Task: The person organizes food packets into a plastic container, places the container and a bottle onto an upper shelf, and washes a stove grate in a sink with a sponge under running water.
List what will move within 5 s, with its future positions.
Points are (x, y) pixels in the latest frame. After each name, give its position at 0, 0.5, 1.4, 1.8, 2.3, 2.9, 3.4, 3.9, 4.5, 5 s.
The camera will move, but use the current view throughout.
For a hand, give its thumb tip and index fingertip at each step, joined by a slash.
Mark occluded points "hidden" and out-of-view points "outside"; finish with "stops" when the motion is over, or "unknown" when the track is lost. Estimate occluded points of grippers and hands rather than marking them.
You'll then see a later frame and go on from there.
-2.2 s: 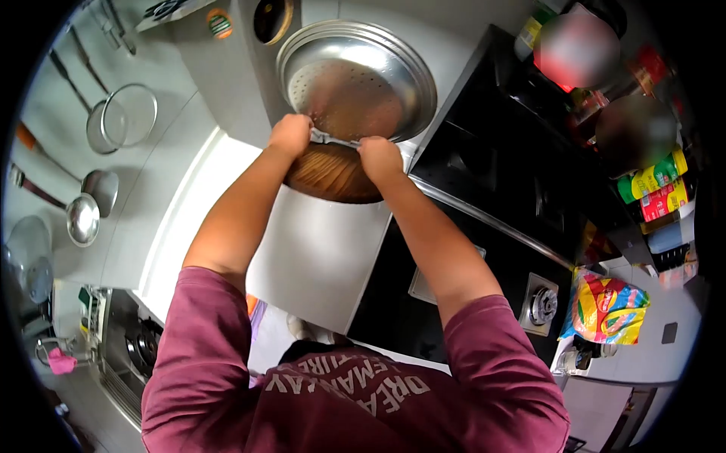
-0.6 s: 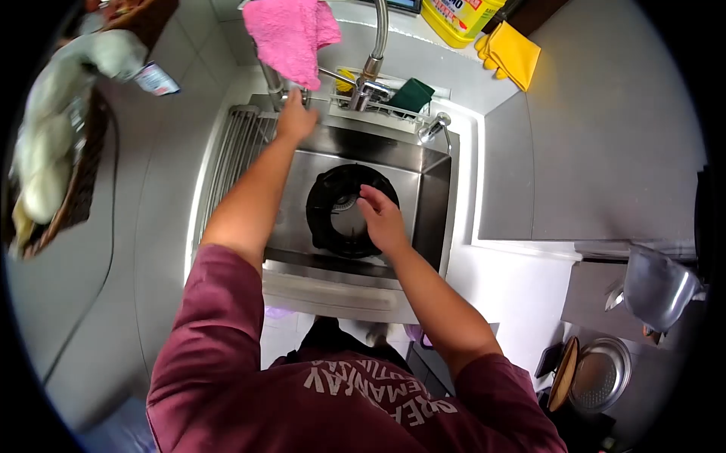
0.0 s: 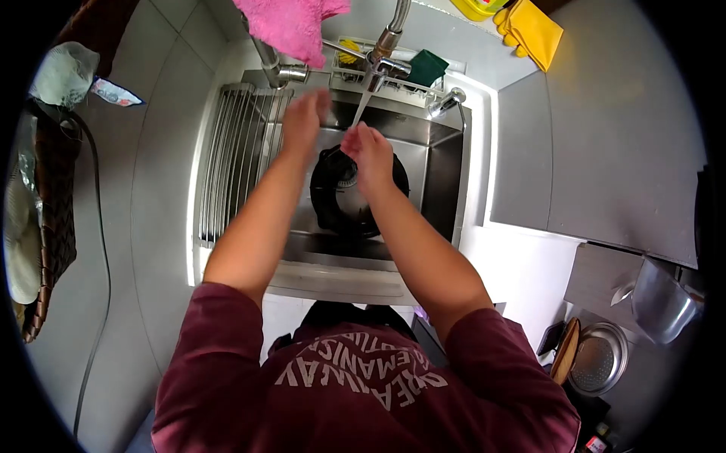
green scouring sponge: (427, 68) (427, 68) (416, 67) (430, 69) (417, 189) (432, 169) (451, 138) (453, 138) (405, 153) (340, 148)
left hand: (315, 94)/(325, 91) (350, 126)/(365, 138) (315, 152)/(322, 171) (311, 191)/(299, 189) (322, 190)/(324, 196) (324, 188)/(328, 188) (420, 161)/(424, 134) (445, 115)/(464, 95) (303, 183)/(306, 178) (322, 190)/(327, 193)
right hand: (363, 123)/(349, 132) (317, 132)/(319, 127) (425, 66)/(434, 55) (435, 82)/(446, 78) (424, 187)/(430, 186) (448, 168)/(446, 165) (473, 137)/(467, 132) (474, 136)/(466, 130) (409, 149)/(410, 146) (337, 155)/(343, 144)

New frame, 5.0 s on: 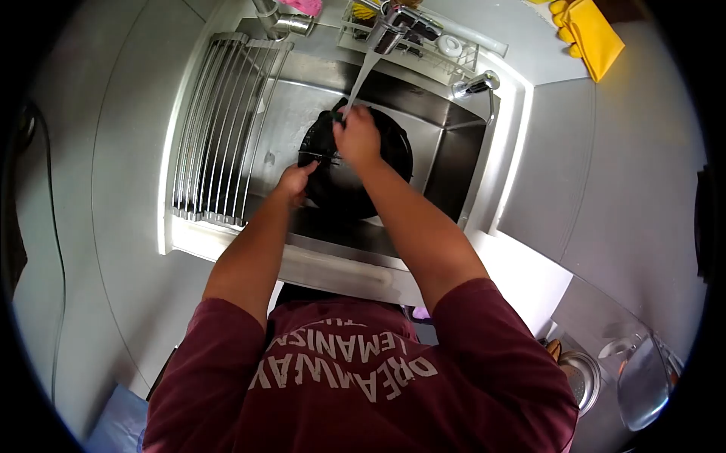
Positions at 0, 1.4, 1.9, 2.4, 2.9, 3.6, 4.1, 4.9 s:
green scouring sponge: (340, 116) (324, 178) (374, 185) (382, 163) (374, 130) (319, 107) (309, 134) (332, 151)
black round stove grate: (355, 157) (350, 133) (330, 144) (324, 161) (334, 171) (363, 153) (358, 141) (355, 146)
left hand: (314, 160)/(320, 163) (289, 143)/(306, 147) (292, 168)/(293, 158) (287, 185)/(290, 171) (294, 191)/(302, 181) (321, 177)/(330, 166) (317, 173)/(321, 160) (315, 170)/(321, 161)
right hand: (335, 124)/(344, 112) (335, 199)/(332, 188) (389, 197)/(390, 180) (401, 173)/(395, 160) (383, 143)/(376, 136) (321, 122)/(325, 111) (326, 160)/(331, 146) (337, 172)/(340, 157)

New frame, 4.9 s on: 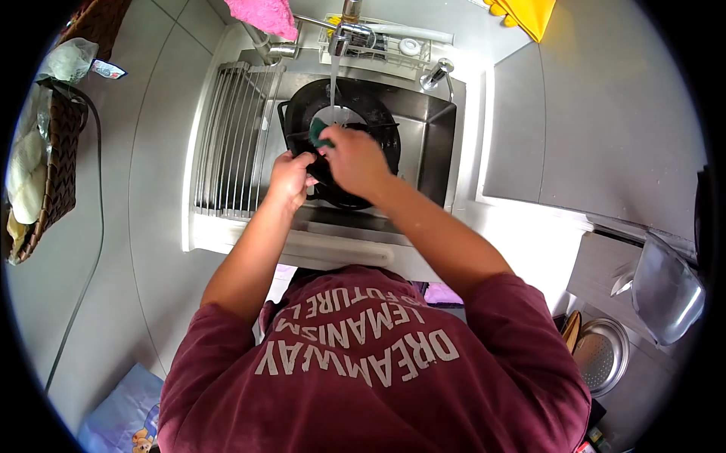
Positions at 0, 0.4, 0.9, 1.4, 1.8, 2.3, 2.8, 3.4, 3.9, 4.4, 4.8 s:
green scouring sponge: (320, 134) (311, 148) (331, 134) (316, 96) (352, 84) (341, 100) (355, 126) hidden hidden hidden (338, 128)
black round stove grate: (339, 133) (338, 136) (335, 135) (329, 147) (334, 135) (322, 135) (312, 132) (337, 147) (341, 117) (345, 119) (331, 122)
left hand: (311, 155)/(315, 149) (310, 159)/(313, 153) (308, 159)/(312, 151) (304, 168)/(308, 161) (303, 163)/(307, 153) (293, 164)/(295, 153) (288, 158)/(286, 149) (291, 154)/(306, 160) (306, 115)/(311, 130) (306, 96)/(325, 115) (281, 113)/(309, 120)
right hand: (326, 150)/(326, 138) (325, 153)/(319, 144) (342, 129)/(339, 122) (325, 118)/(320, 110) (366, 79)/(366, 72) (353, 108)/(342, 103) (364, 150)/(357, 140) (369, 153)/(371, 140) (348, 99)/(355, 92) (353, 67)/(348, 67) (329, 132)/(330, 123)

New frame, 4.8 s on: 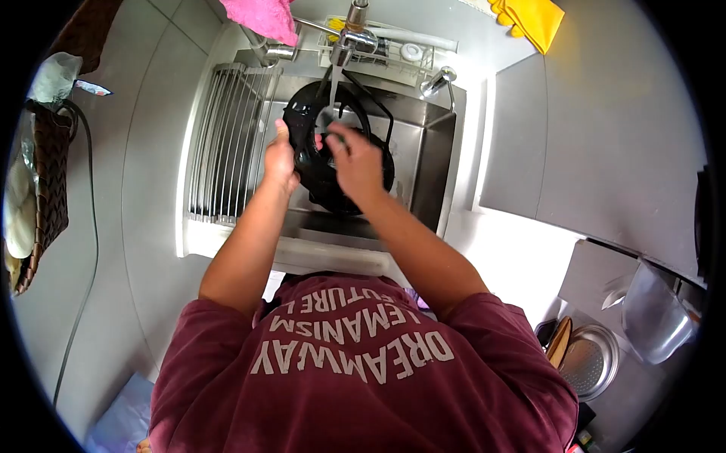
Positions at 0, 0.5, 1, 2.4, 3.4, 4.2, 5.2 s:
green scouring sponge: (337, 138) (378, 154) (327, 138) (366, 130) (346, 113) (300, 126) (348, 105)
black round stove grate: (329, 130) (323, 134) (330, 128) (318, 140) (324, 162) (327, 157) (319, 163)
left hand: (278, 119)/(306, 127) (269, 130)/(303, 131) (292, 121)/(307, 116) (263, 146)/(290, 138) (288, 154)/(311, 164) (299, 151)/(315, 158) (288, 157)/(311, 163)
right hand: (327, 142)/(328, 132) (386, 172)/(383, 164) (339, 149)/(337, 136) (373, 141)/(377, 139) (351, 113)/(356, 114) (306, 137)/(305, 124) (356, 117)/(362, 109)

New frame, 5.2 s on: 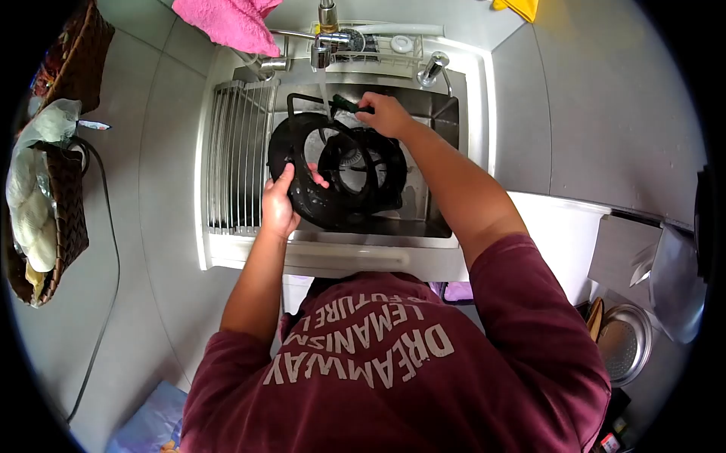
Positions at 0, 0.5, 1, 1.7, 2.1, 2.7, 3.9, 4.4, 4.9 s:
green scouring sponge: (346, 105) (359, 107) (317, 144) (348, 86) (310, 94) (320, 92) (359, 62) (385, 50) (385, 50)
black round stove grate: (321, 165) (308, 154) (316, 145) (331, 132) (308, 156) (308, 154) (310, 154) (310, 133) (349, 129)
left hand: (290, 163)/(314, 166) (272, 155)/(298, 155) (282, 142)/(295, 138) (312, 94)/(335, 115) (277, 127)/(305, 140) (281, 130)/(308, 142) (282, 127)/(311, 139) (253, 129)/(301, 127) (288, 143)/(314, 138)
right hand: (356, 116)/(361, 107) (364, 124)/(371, 116) (332, 171)/(338, 162) (328, 89)/(339, 92) (307, 65)/(314, 64) (305, 83)/(313, 88) (337, 62)/(357, 61) (396, 79)/(394, 71) (412, 100)/(397, 109)

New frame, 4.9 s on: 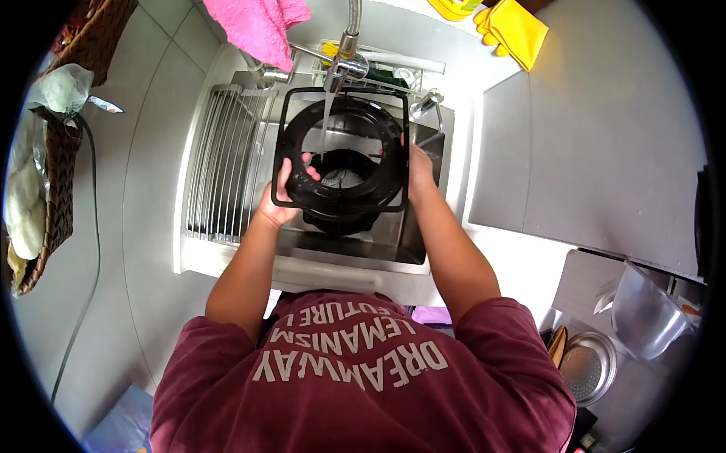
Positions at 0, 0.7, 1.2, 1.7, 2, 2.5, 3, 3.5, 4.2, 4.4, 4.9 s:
black round stove grate: (343, 153) (364, 167) (360, 160) (363, 150) (343, 150) (289, 145) (262, 150) (292, 145) (352, 132) (354, 154) (324, 190)
left hand: (282, 158)/(307, 156) (290, 80)/(287, 65) (291, 81)/(284, 65) (294, 146)/(322, 150) (274, 136)/(294, 137) (219, 144)/(241, 145) (196, 160)/(216, 156) (230, 161)/(246, 150) (288, 130)/(308, 126) (292, 148)/(307, 148) (260, 181)/(280, 180)
right hand: (405, 132)/(389, 139) (421, 150)/(407, 155) (422, 151)/(406, 152) (431, 150)/(412, 146) (407, 151)/(386, 153) (340, 144)/(333, 147) (317, 150)/(312, 146) (351, 122)/(345, 131) (416, 134)/(407, 137) (414, 159)/(404, 163) (384, 188)/(379, 196)

